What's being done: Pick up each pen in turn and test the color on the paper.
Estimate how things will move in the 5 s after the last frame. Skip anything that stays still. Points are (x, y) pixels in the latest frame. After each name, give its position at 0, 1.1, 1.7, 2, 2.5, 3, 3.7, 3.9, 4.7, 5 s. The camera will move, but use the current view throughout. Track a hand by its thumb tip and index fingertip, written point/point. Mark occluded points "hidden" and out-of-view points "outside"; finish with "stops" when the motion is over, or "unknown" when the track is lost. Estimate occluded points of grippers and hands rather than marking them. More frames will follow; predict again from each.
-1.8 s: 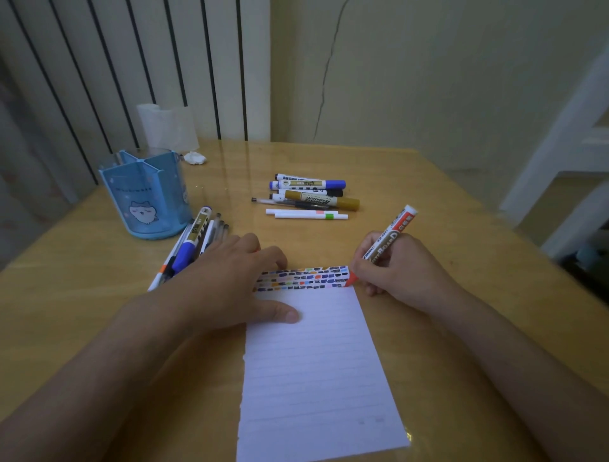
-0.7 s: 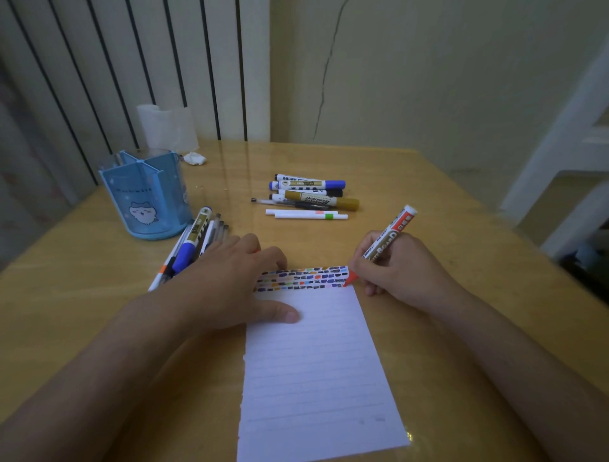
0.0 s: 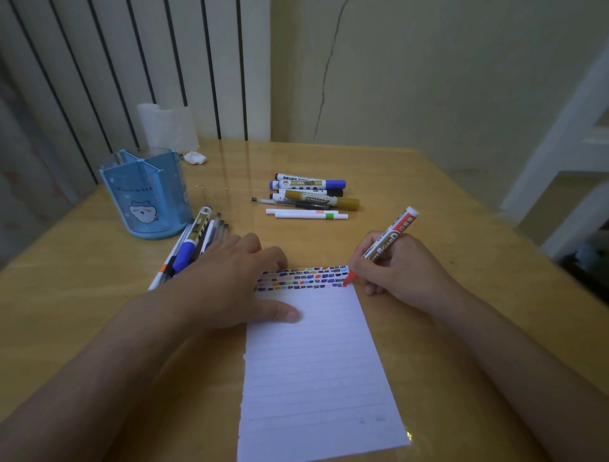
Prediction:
red whiteboard marker: (383, 245) (384, 235) (361, 238) (341, 244) (332, 255) (333, 258) (208, 222) (204, 227) (200, 236) (198, 240)
left hand: (301, 315)/(297, 264) (259, 256)/(300, 221) (280, 258)/(295, 240) (289, 261)/(301, 244) (289, 258)/(303, 247) (295, 260)/(303, 251) (223, 221)/(219, 215) (214, 225)/(210, 222) (279, 258)/(274, 236) (291, 321)/(292, 258)
right hand: (351, 260)/(355, 266) (352, 242)/(355, 241) (359, 233)/(349, 235) (343, 246)/(345, 239) (339, 262)/(334, 250) (339, 259)/(333, 255) (337, 258)/(329, 249) (339, 258)/(329, 254) (347, 254)/(334, 250) (360, 247)/(352, 226)

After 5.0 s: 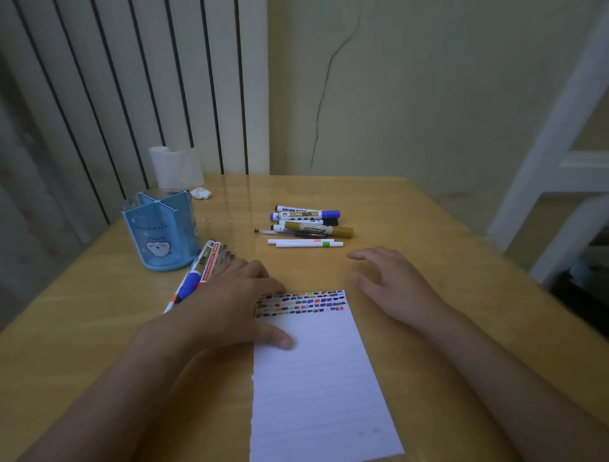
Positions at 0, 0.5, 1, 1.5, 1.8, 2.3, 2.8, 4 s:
white pen with green band: (309, 245) (309, 245) (313, 263) (344, 268) (350, 278) (350, 286) (386, 266) (376, 272)
left hand: (294, 343)/(293, 284) (294, 340)/(292, 283) (295, 339)/(295, 283) (308, 306)/(302, 278) (323, 301)/(324, 292) (320, 302)/(320, 302) (261, 278)/(302, 266) (313, 344)/(317, 295)
right hand: (354, 273)/(346, 253) (332, 258)/(327, 236) (330, 259)/(325, 253) (328, 283)/(329, 281) (328, 290)/(327, 285) (336, 278)/(326, 295) (354, 273)/(354, 278) (353, 295)/(353, 299)

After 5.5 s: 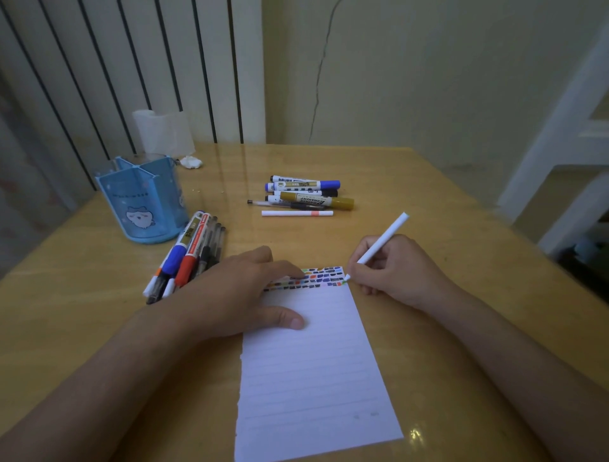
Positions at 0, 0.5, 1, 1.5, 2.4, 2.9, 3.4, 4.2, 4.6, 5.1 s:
white pen with green band: (378, 245) (379, 244) (379, 244) (383, 239) (353, 243) (346, 246) (328, 255) (325, 258) (330, 259) (304, 242)
left hand: (305, 323)/(312, 271) (307, 321)/(312, 269) (307, 321)/(312, 269) (310, 322)/(317, 263) (282, 255)/(304, 204) (292, 259)/(309, 199) (286, 253)/(305, 226) (295, 259)/(293, 264) (296, 260)/(292, 267) (290, 262)/(309, 244)
right hand: (352, 269)/(355, 273) (352, 267)/(353, 272) (352, 267)/(353, 272) (356, 260)/(356, 266) (347, 241)/(336, 243) (342, 245)/(340, 248) (335, 258)/(328, 252) (336, 260)/(331, 256) (339, 257)/(336, 260) (333, 256)/(333, 221)

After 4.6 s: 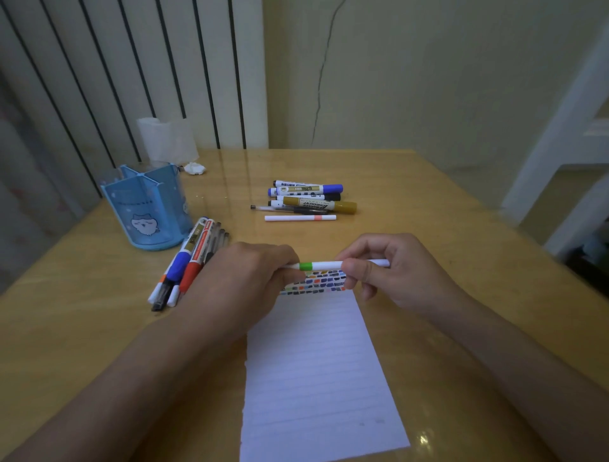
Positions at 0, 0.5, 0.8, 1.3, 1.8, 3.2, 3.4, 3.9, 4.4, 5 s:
white pen with green band: (333, 265) (307, 249) (238, 226) (233, 258) hidden hidden hidden (231, 243) stops
white pen with pink band: (301, 218) (301, 218) (301, 218) (301, 218) (301, 218) (297, 237) (300, 222) (319, 231) (336, 244) (356, 234)
left hand: (299, 266)/(295, 274) (293, 268)/(312, 250) (236, 245)/(241, 251) (251, 270)/(244, 275) (296, 316)/(287, 264) (295, 313)/(286, 263) (296, 313)/(287, 263) (309, 272)/(311, 255) (306, 266)/(308, 267) (284, 265)/(319, 255)
right hand: (342, 263)/(340, 266) (336, 262)/(336, 227) (322, 299)/(316, 276) (322, 321)/(307, 272) (326, 293)/(317, 257) (313, 232)/(310, 226) (320, 226)/(318, 224) (310, 257)/(308, 252) (321, 238)/(318, 255) (346, 220)/(343, 242)

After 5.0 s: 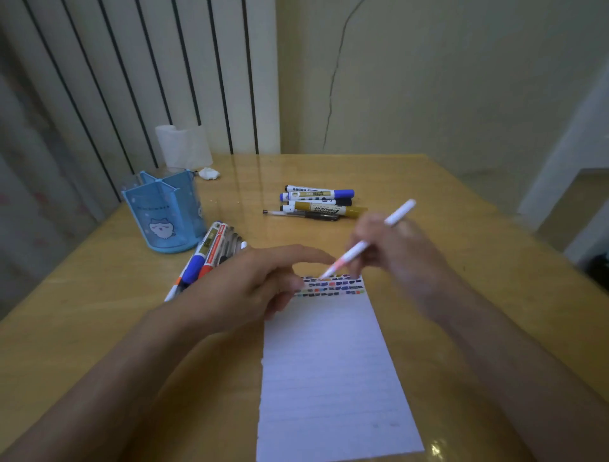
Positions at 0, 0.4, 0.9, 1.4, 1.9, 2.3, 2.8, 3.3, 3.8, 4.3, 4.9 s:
white pen with pink band: (368, 239) (382, 231) (365, 245) (337, 273) (331, 278) stops
lined paper with color swatches: (328, 365) (328, 365) (349, 365) (363, 364) stops
left hand: (296, 268)/(331, 259) (273, 258)/(293, 254) (310, 326)/(308, 273) (321, 329)/(314, 279) (313, 330)/(310, 274) stops
right hand: (358, 225)/(355, 247) (373, 217)/(355, 238) (342, 244)/(334, 253) (311, 290)/(314, 291) (309, 295)/(308, 298) stops

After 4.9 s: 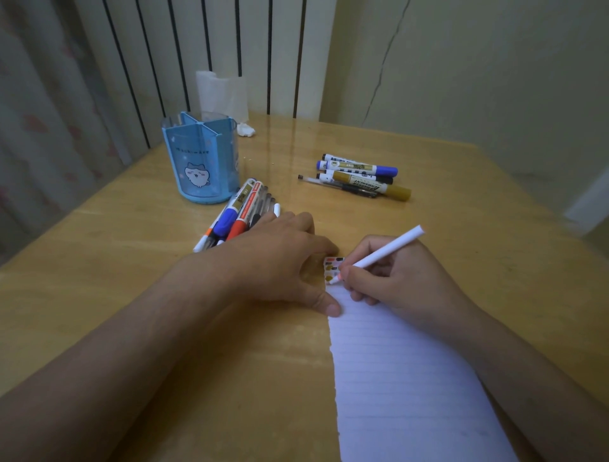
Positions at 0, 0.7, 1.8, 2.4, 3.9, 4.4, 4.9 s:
white pen with pink band: (377, 255) (377, 256) (406, 226) (397, 218) (374, 239) (314, 264) (298, 275)
left hand: (344, 308)/(347, 246) (344, 308)/(347, 246) (291, 235)/(342, 183) (326, 236)/(326, 233) (336, 247)/(356, 233) (304, 237)/(322, 241) (327, 246)/(336, 231)
right hand: (343, 270)/(346, 274) (344, 269)/(347, 273) (383, 228)/(387, 231) (390, 214)/(389, 217) (361, 235)/(361, 240) (407, 218)/(397, 220) (411, 216)/(400, 208)

